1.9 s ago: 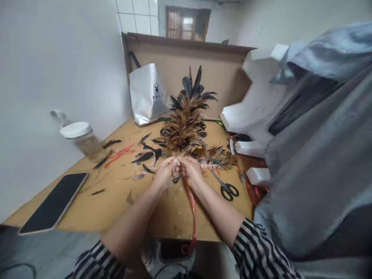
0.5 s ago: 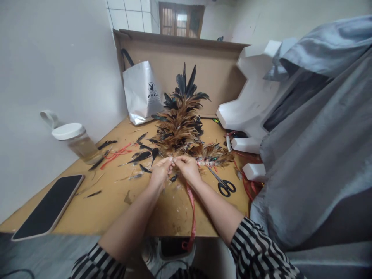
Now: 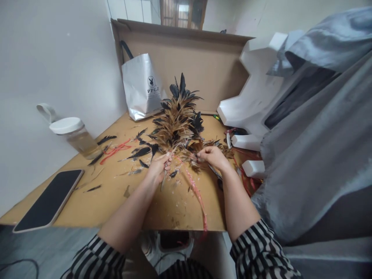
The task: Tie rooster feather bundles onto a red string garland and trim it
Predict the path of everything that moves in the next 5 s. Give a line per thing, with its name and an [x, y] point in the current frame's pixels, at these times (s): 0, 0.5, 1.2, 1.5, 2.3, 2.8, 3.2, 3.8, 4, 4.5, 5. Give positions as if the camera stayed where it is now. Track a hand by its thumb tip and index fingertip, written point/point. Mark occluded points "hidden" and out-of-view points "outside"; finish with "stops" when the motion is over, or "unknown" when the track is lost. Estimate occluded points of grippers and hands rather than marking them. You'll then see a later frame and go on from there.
brown and black feather garland: [176, 120] [174, 120] [178, 118] [180, 121] [184, 120] [187, 119] [189, 118] [193, 118] [192, 117] [186, 118] [193, 118]
long red string: [198, 194] [195, 193] [194, 193] [198, 197] [198, 196] [197, 195] [198, 196] [197, 196] [197, 196] [196, 197] [192, 202]
small brown feather bundle: hidden [195, 151] [192, 149] [187, 150] hidden hidden hidden hidden hidden hidden hidden
left hand: [172, 153]/[173, 154] [171, 153]/[172, 154] [174, 152]/[174, 158] [176, 154]/[176, 159] [177, 155]/[177, 159] [179, 156]/[179, 161] [179, 157]/[181, 162] [182, 159]/[183, 156] [182, 159]/[183, 156] [178, 157]/[179, 155] [176, 159]/[179, 154]
right hand: [198, 155]/[199, 157] [196, 168]/[193, 166] [191, 151]/[195, 152] [182, 153]/[186, 156] [178, 156]/[179, 156] [178, 157]/[180, 158] [177, 157]/[182, 157] [178, 155]/[181, 157] [178, 155]/[181, 157] [177, 156]/[180, 159] [176, 156]/[178, 159]

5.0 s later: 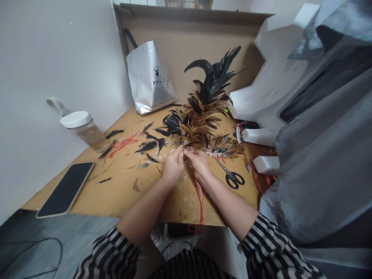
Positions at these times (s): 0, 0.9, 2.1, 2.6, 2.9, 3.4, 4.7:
brown and black feather garland: [202, 110] [201, 104] [194, 107] [193, 108] [190, 108] [185, 110] [183, 113]
long red string: [201, 197] [196, 195] [198, 196] [198, 196] [203, 189] stops
right hand: [183, 150]/[186, 154] [185, 147]/[188, 153] [183, 151]/[186, 156] [185, 154]/[186, 158] [209, 151]/[208, 154] [211, 151]/[212, 152] [224, 136]/[224, 139]

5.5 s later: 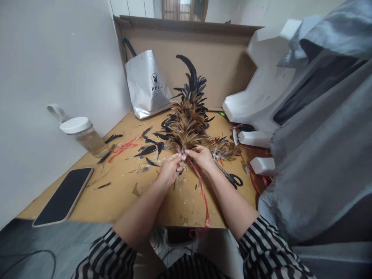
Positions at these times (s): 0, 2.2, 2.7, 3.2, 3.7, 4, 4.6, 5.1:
brown and black feather garland: [188, 115] [206, 111] [206, 110] [204, 110] [201, 112] [208, 114] [209, 114] [205, 109]
long red string: [203, 193] [201, 197] [202, 197] [202, 197] [196, 198] [196, 199] [197, 199] [199, 197]

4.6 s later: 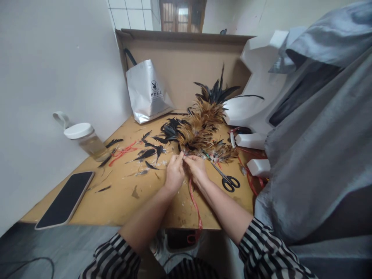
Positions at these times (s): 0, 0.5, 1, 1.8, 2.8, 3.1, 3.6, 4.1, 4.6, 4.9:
brown and black feather garland: [205, 119] [201, 114] [196, 118] [192, 118] [181, 121] [181, 121] [181, 122] [182, 123] [190, 122] [190, 122]
long red string: [194, 201] [196, 198] [197, 199] [194, 201] [198, 193] [198, 193] [198, 193] [199, 194] [201, 197] [201, 197]
small brown feather bundle: hidden hidden hidden hidden [201, 150] [200, 151] [199, 147] [192, 147] hidden hidden
left hand: [181, 162]/[186, 152] [186, 159]/[187, 157] [183, 156]/[183, 164] [182, 156]/[181, 163] [178, 155]/[179, 157] [179, 155]/[179, 157] [179, 155]/[179, 157] [180, 156]/[180, 158] [184, 158]/[185, 159] [184, 157]/[183, 161]

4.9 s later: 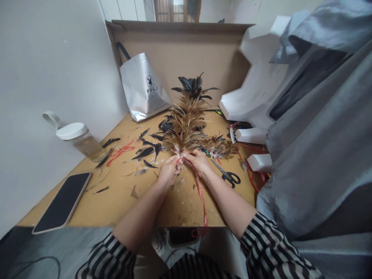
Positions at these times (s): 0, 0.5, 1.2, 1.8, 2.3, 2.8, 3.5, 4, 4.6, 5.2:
brown and black feather garland: [188, 118] [188, 118] [194, 116] [189, 115] [198, 114] [196, 112] [188, 114] [187, 114] [192, 114] [183, 116]
long red string: [202, 195] [197, 196] [197, 199] [196, 198] [195, 200] [198, 200] [198, 201] [196, 204] [197, 202] [199, 201]
left hand: [183, 155]/[183, 159] [182, 154]/[182, 159] [185, 157]/[185, 160] [183, 157]/[184, 154] [179, 159]/[182, 152] unknown

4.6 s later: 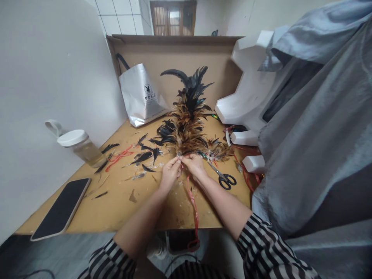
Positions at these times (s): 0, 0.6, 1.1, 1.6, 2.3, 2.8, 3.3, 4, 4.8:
brown and black feather garland: [187, 119] [179, 121] [176, 123] [174, 125] [173, 125] [171, 125] [174, 121] [183, 120] [187, 121]
long red string: [194, 204] [196, 203] [210, 194] [212, 192] [212, 190] [210, 187] [213, 215] [212, 210] [210, 199]
small brown feather bundle: hidden hidden hidden [197, 147] [197, 148] [204, 141] [172, 146] hidden hidden
left hand: [182, 161]/[183, 159] [177, 158]/[177, 162] [176, 157]/[177, 161] [175, 157]/[174, 162] [175, 157]/[175, 160] [174, 157]/[173, 160] [174, 157]/[174, 162] [176, 158]/[176, 164] [179, 159]/[180, 163]
right hand: [179, 157]/[182, 161] [178, 158]/[181, 162] [198, 154]/[196, 154] [195, 155]/[193, 151] [196, 156]/[195, 155] [212, 141]/[213, 141] [175, 163]/[174, 156] [178, 159]/[180, 161] [178, 162]/[179, 164]

